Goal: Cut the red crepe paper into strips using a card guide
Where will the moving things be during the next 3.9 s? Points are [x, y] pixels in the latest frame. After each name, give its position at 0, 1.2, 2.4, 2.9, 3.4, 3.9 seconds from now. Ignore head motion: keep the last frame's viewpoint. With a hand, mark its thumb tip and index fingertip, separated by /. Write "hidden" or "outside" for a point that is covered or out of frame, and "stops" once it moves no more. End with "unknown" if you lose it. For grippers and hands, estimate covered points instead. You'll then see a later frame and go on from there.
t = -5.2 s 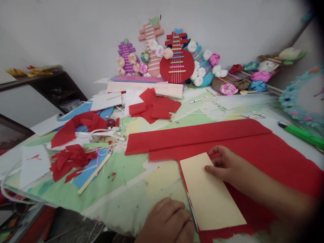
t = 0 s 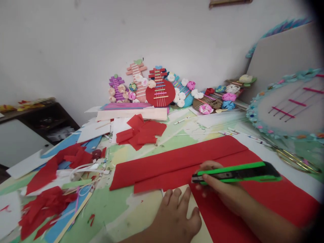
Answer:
green and black utility knife: [236, 173] [230, 187] [231, 188] [233, 190] [232, 188] [229, 190]
left hand: [190, 213]/[196, 209] outside/[198, 209] outside/[199, 208] outside/[199, 209] [193, 221]/[199, 208] [192, 210]/[197, 206]
right hand: [202, 172]/[203, 167] [194, 183]/[197, 181] [192, 182]/[198, 182] [194, 184]/[200, 184] [194, 183]/[199, 183] [193, 184]/[200, 186]

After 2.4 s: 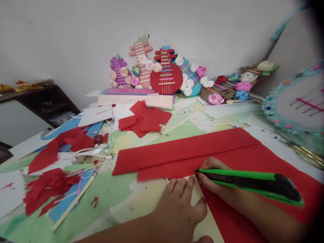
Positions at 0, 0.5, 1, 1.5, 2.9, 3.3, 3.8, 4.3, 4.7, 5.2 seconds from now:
green and black utility knife: [248, 183] [249, 184] [248, 182] [242, 184] [246, 185] [248, 187] [252, 188] [249, 186] [247, 182] [250, 182]
left hand: outside/[205, 199] outside/[205, 199] [199, 210]/[205, 199] [198, 200]/[204, 197] [202, 201]/[204, 197] [204, 199]/[203, 197] [202, 201]/[204, 196] [202, 201]/[203, 195] [195, 202]/[199, 191] [197, 211]/[199, 190]
right hand: [200, 174]/[206, 174] [201, 175]/[208, 176] [202, 175]/[207, 174] [200, 176]/[208, 177] [205, 177]/[210, 182] [204, 178]/[210, 183] [204, 179]/[211, 184] stops

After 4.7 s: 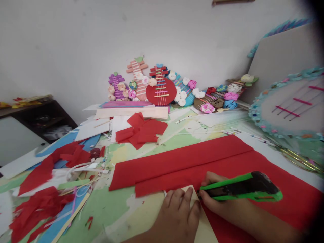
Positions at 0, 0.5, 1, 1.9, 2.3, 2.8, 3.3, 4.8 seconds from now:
pale yellow card guide: [192, 219] [193, 223] [194, 226] [194, 225] [194, 226] [194, 228] [194, 230] [193, 226]
green and black utility knife: [240, 188] [242, 188] [245, 196] [242, 188] [242, 188] [243, 186] [247, 191] [240, 185]
left hand: [193, 214]/[197, 202] [196, 224]/[197, 201] outside/[200, 202] outside/[199, 203] outside/[199, 203] outside/[198, 202] outside/[198, 203] outside/[199, 201]

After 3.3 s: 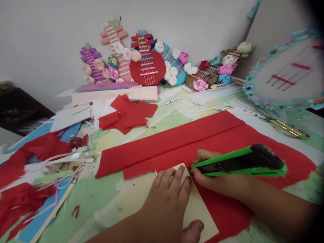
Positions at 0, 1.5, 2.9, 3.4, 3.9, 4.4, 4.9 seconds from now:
green and black utility knife: [238, 163] [232, 157] [231, 155] [229, 152] [227, 156] stops

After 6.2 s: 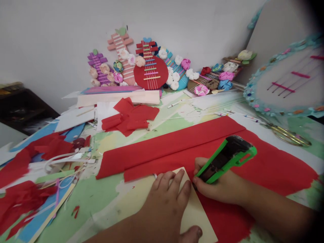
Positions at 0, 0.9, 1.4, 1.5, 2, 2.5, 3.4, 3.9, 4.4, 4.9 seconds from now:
green and black utility knife: [226, 161] [222, 157] [224, 162] [227, 163] [221, 158] [222, 157] [219, 159] [222, 155] [219, 155] [283, 179]
left hand: [201, 231]/[189, 182] [195, 230]/[193, 186] [195, 230]/[193, 185] [194, 230]/[193, 185] [194, 231]/[193, 186] [199, 234]/[194, 186] [198, 233]/[193, 186] [200, 234]/[194, 186] [200, 234]/[193, 187] [197, 233]/[193, 188]
right hand: [196, 180]/[204, 180] [193, 178]/[202, 179] [192, 180]/[199, 182] [192, 179]/[199, 180] [193, 181]/[206, 181] [194, 179]/[205, 182] [193, 183]/[206, 186] [194, 181]/[205, 182] [194, 182]/[205, 183] [216, 184]/[206, 171]

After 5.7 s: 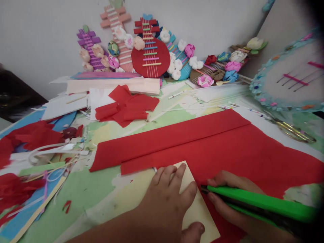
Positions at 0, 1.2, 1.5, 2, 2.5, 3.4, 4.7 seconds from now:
pale yellow card guide: [186, 202] [186, 202] [186, 201] [187, 201] [185, 200] [166, 204] [138, 215]
green and black utility knife: [257, 203] [259, 201] [255, 201] [263, 203] [259, 205] [269, 193] [268, 204]
left hand: [202, 230]/[195, 185] [203, 229]/[195, 184] [202, 228]/[196, 184] [199, 227]/[196, 184] [197, 225]/[195, 183] [179, 233]/[172, 195] [199, 223]/[198, 222]
right hand: [210, 190]/[210, 193] [210, 189]/[213, 193] [208, 191]/[211, 194] [213, 192]/[214, 194] [213, 192]/[217, 199] [217, 190]/[217, 194] [213, 194]/[212, 195]

